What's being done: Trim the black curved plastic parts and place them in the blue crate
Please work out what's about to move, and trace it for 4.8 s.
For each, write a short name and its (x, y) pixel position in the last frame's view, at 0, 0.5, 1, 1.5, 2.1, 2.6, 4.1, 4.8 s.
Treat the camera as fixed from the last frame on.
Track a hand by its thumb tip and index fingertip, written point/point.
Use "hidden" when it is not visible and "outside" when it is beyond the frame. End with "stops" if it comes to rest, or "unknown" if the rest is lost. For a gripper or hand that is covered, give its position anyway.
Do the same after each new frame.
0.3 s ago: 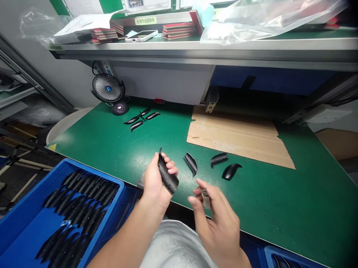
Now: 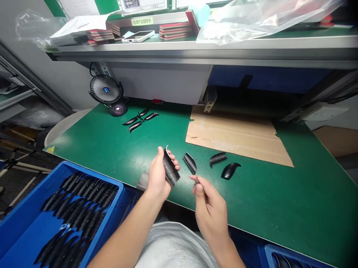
black curved plastic part: (171, 168) (172, 152) (174, 154) (176, 157) stops
black curved plastic part: (190, 163) (193, 176) (181, 179) (177, 185) (175, 184) (172, 181) (169, 161) (169, 161)
black curved plastic part: (230, 170) (230, 170) (230, 170) (230, 170) (230, 170) (230, 170) (203, 187) (188, 193)
white utility knife: (197, 184) (213, 179) (214, 187) (189, 205) (188, 202) (211, 219) (227, 219) (198, 204)
left hand: (162, 148)/(168, 153) (178, 151)/(177, 147) (180, 149)/(181, 156) (168, 145)/(174, 157) (166, 148)/(171, 160) (164, 146)/(167, 157) (200, 158)/(208, 164) (158, 158)/(161, 182)
right hand: (195, 186)/(190, 177) (213, 177)/(209, 174) (214, 191)/(207, 172) (189, 205)/(180, 186) (189, 203)/(176, 196) (198, 211)/(183, 191) (220, 194)/(208, 187) (194, 202)/(184, 188)

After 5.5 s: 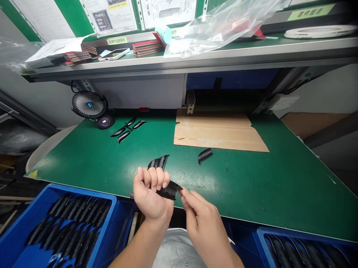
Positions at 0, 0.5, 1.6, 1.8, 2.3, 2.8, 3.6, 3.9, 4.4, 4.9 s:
black curved plastic part: (153, 165) (153, 165) (153, 165) (153, 165) (153, 165) (153, 165) (153, 165) (152, 163) (163, 174) (130, 191)
black curved plastic part: (205, 155) (205, 155) (160, 174) (164, 180) (160, 188) (161, 188) (211, 177) (227, 171) stops
black curved plastic part: (168, 190) (179, 180) (239, 176) stops
white utility knife: (185, 198) (201, 196) (190, 190) (182, 186) (178, 194) (200, 210) (228, 191) (228, 192) (199, 176) (197, 183)
left hand: (142, 167)/(147, 189) (165, 159)/(172, 168) (150, 156)/(148, 167) (149, 166)/(146, 173) (146, 180)/(143, 184) (146, 177)/(143, 184) (185, 184)/(181, 177) (156, 174)/(154, 170) (167, 178)/(168, 176) (127, 178)/(131, 178)
right hand: (186, 200)/(174, 191) (193, 185)/(191, 181) (187, 193)/(182, 174) (180, 186)/(177, 171) (174, 190)/(166, 184) (185, 196)/(173, 184) (219, 183)/(220, 184) (219, 188)/(223, 179) (185, 185)/(186, 170) (156, 195)/(155, 183)

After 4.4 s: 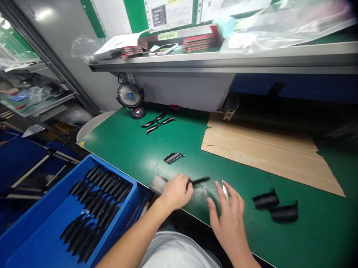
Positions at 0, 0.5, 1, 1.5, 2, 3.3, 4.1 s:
black curved plastic part: (196, 182) (160, 187) (146, 181) (144, 174) (153, 173) (146, 172) (180, 170)
white utility knife: (226, 194) (222, 200) stops
left hand: (190, 184)/(190, 182) (151, 171)/(153, 171) (147, 164)/(149, 166) (145, 164)/(147, 166) (145, 164)/(148, 166) (145, 164)/(147, 167) (168, 158)/(171, 157)
right hand: (211, 199)/(215, 183) (174, 196)/(175, 183) (176, 191)/(166, 180) (174, 186)/(168, 178) (172, 178)/(169, 172) (175, 187)/(165, 176) (196, 178)/(188, 174)

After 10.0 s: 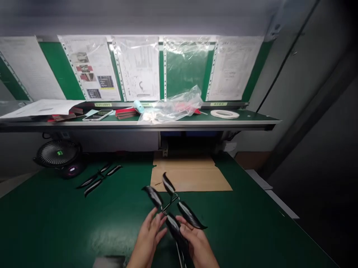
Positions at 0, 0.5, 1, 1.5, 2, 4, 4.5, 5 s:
black plastic sprue: (170, 203) (170, 214) (166, 227) (162, 251) outside hidden (28, 192) hidden
black curved plastic part: (154, 197) (172, 258) outside (156, 212) (151, 239) hidden hidden (98, 250)
black curved plastic part: (176, 231) (161, 249) outside outside outside hidden hidden hidden
black curved plastic part: (169, 185) (189, 203) (171, 195) (183, 255) (179, 244) hidden hidden hidden
black curved plastic part: (191, 215) (160, 204) (157, 209) (180, 242) (185, 229) hidden hidden hidden
left hand: (158, 212)/(157, 208) (153, 240)/(156, 228) (149, 227)/(150, 229) (151, 226)/(149, 243) outside unknown
right hand: (181, 222)/(177, 215) (157, 248)/(153, 243) outside/(145, 260) (183, 245)/(174, 228) (180, 219)/(176, 223) unknown

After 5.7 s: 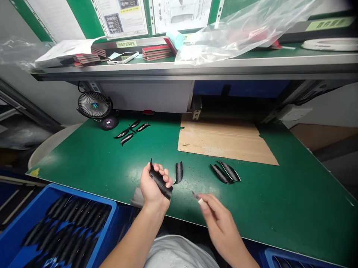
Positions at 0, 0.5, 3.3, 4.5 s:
white utility knife: (202, 203) (184, 205) (206, 215) (185, 213)
black curved plastic part: (161, 182) (162, 183) (170, 190) (163, 195)
left hand: (153, 163)/(156, 170) (154, 162)/(159, 173) (171, 159)/(172, 169) (152, 161)/(160, 180)
right hand: (204, 202)/(196, 196) (184, 203)/(182, 217) (202, 213)/(196, 198) (185, 212)/(172, 209)

